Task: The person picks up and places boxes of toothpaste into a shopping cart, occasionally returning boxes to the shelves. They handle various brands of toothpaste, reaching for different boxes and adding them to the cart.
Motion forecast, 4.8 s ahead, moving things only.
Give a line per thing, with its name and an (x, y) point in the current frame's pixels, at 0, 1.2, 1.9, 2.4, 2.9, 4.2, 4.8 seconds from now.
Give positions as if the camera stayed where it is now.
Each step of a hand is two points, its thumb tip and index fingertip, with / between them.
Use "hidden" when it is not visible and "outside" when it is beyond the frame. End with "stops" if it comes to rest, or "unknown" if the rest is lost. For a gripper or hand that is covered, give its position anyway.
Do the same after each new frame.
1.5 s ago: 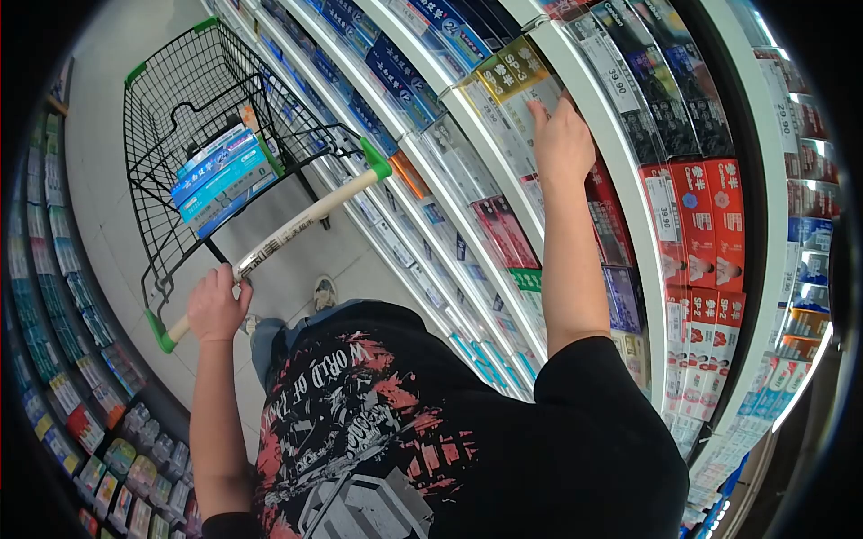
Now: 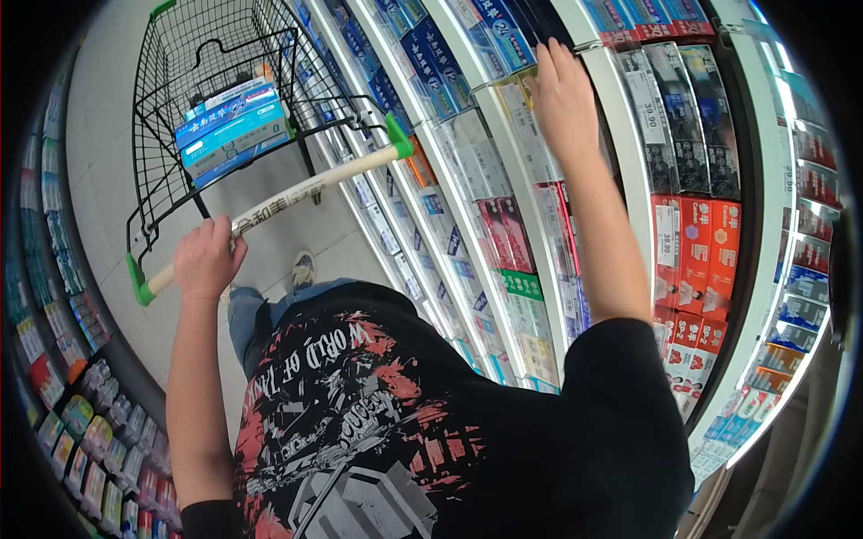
wire shopping cart with green trim: (232, 115) (224, 115) (232, 134) (231, 127) (231, 127) (246, 183) (280, 288)
teal and white toothpaste box: (235, 139) (235, 139) (240, 171) (224, 200) (253, 197) (297, 263) (347, 371)
left hand: (235, 236)/(222, 232) (245, 247)/(226, 250) (210, 187)/(199, 213) (176, 198)/(187, 209) (155, 234)/(181, 253) (223, 326)/(209, 337) (278, 414)/(261, 414)
right hand: (535, 77)/(538, 55) (384, 185)/(383, 160) (329, 219)/(347, 220) (325, 204)/(324, 179) (302, 217)/(299, 188) (327, 305)/(345, 276) (365, 393)/(384, 372)

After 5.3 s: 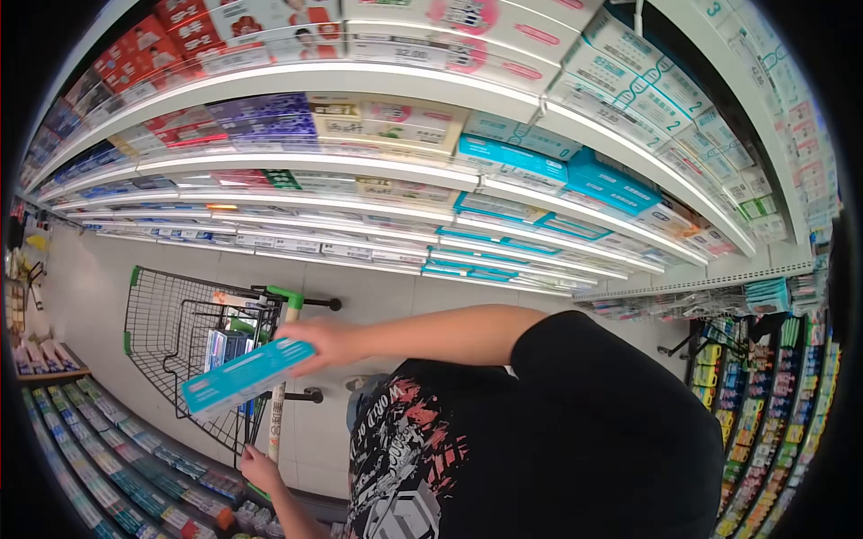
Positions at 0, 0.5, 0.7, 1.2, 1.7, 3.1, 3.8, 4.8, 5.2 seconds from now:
wire shopping cart with green trim: (209, 350) (233, 354) (235, 355) (240, 352) (241, 355) (238, 350) (230, 367) (223, 361) (204, 355)
teal and white toothpaste box: (249, 375) (522, 168) (531, 159) (515, 149) (514, 151) (523, 154) stops
blue Yunnan toothpaste box: (228, 364) (228, 364) (228, 364) (228, 364) (228, 364) (228, 364) (228, 364) (277, 352) (256, 367)
left hand: (248, 444)/(252, 451) (271, 446)/(278, 455) (274, 448)/(279, 454) (276, 447)/(281, 451) (279, 446)/(284, 451) (285, 445)/(291, 449) (291, 443)/(297, 446) (259, 394)/(273, 400) (232, 422)/(236, 423)
right hand: (296, 380)/(283, 350) (559, 206)/(572, 174) (567, 194)/(579, 166) (558, 179)/(574, 153) (555, 174)/(563, 147) (462, 162)/(461, 127) (356, 356)/(332, 333) (310, 352)/(334, 333) (266, 330)/(270, 315)

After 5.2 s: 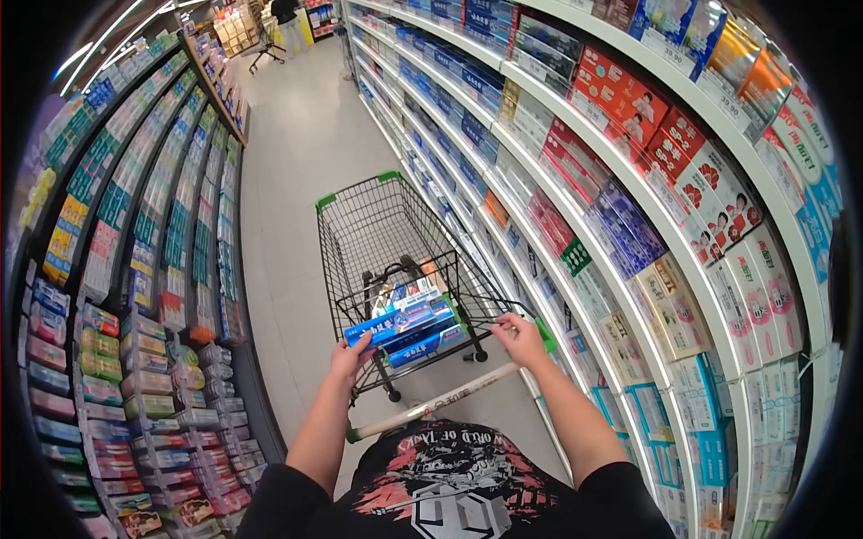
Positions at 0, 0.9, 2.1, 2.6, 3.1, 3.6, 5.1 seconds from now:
wire shopping cart with green trim: (398, 276) (368, 249) (339, 162) (333, 139) (331, 128) (334, 120) (333, 120)
blue Yunnan toothpaste box: (398, 322) (438, 271) (368, 182) (345, 162) (342, 136) (428, 86) (488, 82)
left hand: (369, 334)/(365, 337) (385, 356)/(369, 376) (323, 237)/(316, 254) (311, 207)/(304, 222) (319, 178)/(310, 198) (344, 163)/(331, 173) (343, 164)/(331, 173)
right hand: (491, 330)/(496, 324) (455, 301)/(469, 284) (388, 199)/(398, 190) (367, 173)/(374, 163) (358, 150)/(366, 141) (425, 92)/(438, 93) (472, 76)/(474, 55)

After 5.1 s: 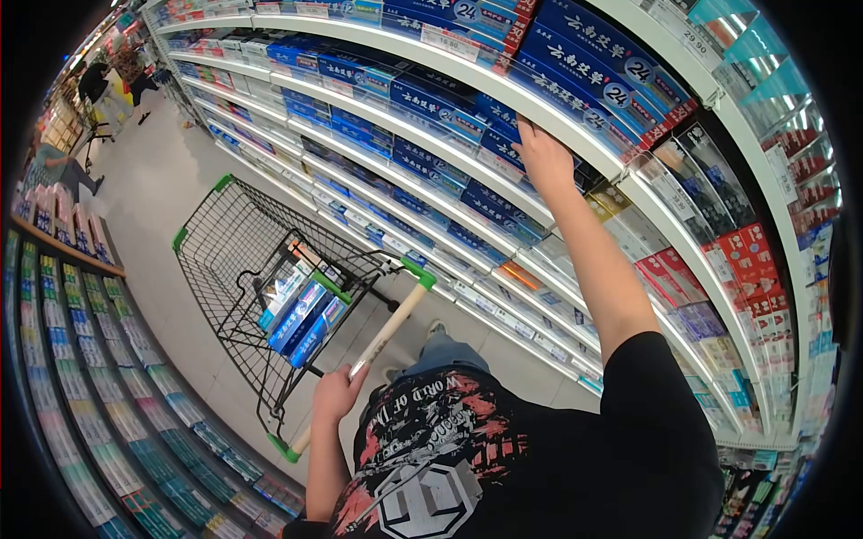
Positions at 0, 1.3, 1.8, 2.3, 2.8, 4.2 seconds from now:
right hand: (515, 148)/(520, 110) (542, 169)/(557, 135) (590, 194)/(597, 176) (569, 170)/(576, 159) (574, 165)/(576, 158) (558, 163)/(564, 148)

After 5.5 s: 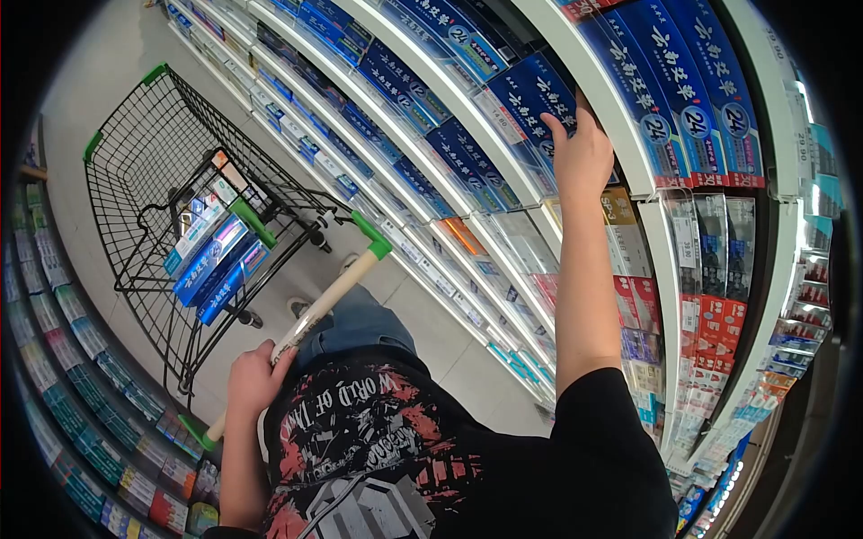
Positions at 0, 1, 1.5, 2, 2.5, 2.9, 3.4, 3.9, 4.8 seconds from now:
wire shopping cart with green trim: (202, 222) (183, 245) (183, 230) (179, 221) (179, 221) (172, 231) (172, 229) (173, 234) (175, 236)
blue Yunnan toothpaste box: (558, 105) (572, 124) stops
blue Yunnan toothpaste box: (210, 260) (210, 260) (216, 263) (221, 298) (285, 190) outside outside outside outside
left hand: (292, 353)/(271, 364) (211, 309)/(207, 314) (185, 294)/(193, 304) (176, 332)/(177, 319) (221, 320)/(224, 306) (286, 381)/(279, 371) stops
right hand: (545, 113)/(580, 98) (313, 286)/(304, 268) (317, 290)/(331, 283) (309, 228)/(300, 200) (331, 220)/(322, 170) (448, 13)/outside (474, 3)/outside (473, 20)/outside (473, 25)/outside

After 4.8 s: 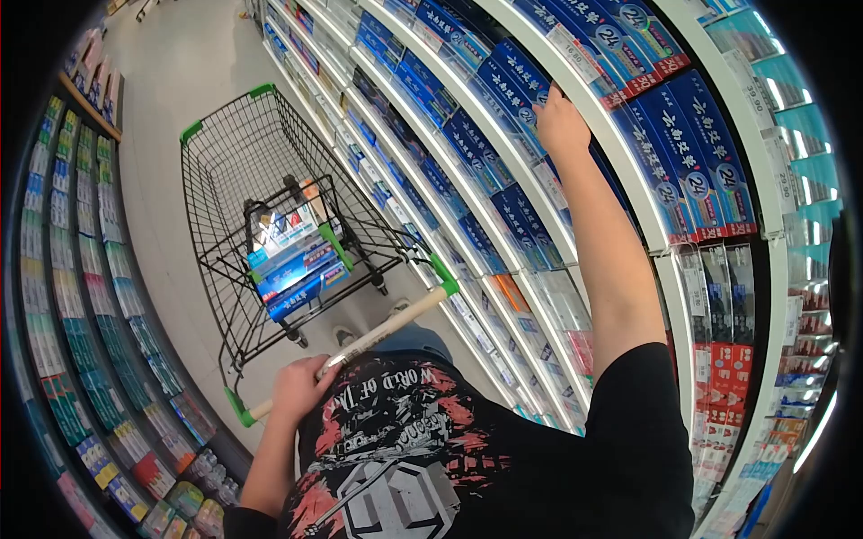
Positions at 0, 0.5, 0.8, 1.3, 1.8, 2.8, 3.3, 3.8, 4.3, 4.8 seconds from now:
wire shopping cart with green trim: (276, 222) (284, 215) (287, 213) (286, 221) (272, 227) (262, 209) (262, 209) (261, 213) (252, 194) (234, 148)
blue Yunnan toothpaste box: (307, 290) (307, 290) (307, 290) (307, 290) (307, 290) (282, 257) (307, 308) (323, 253) (307, 246) (278, 182)
left hand: (336, 368)/(328, 365) (337, 369)/(327, 366) (335, 369)/(325, 361) (337, 364)/(325, 354) (289, 300)/(283, 303) (248, 291)/(243, 281) (251, 318)/(253, 313) (285, 351)/(271, 362) (286, 349)/(261, 365) (236, 283)/(221, 300)
right hand: (535, 107)/(559, 79) (533, 99)/(550, 72) (516, 108)/(530, 75) (387, 293)/(404, 299) (388, 281)/(407, 287) (368, 271)/(372, 256) (359, 311)/(350, 289) (355, 292)/(357, 270) (338, 277)/(347, 248) (298, 205)/(312, 184)

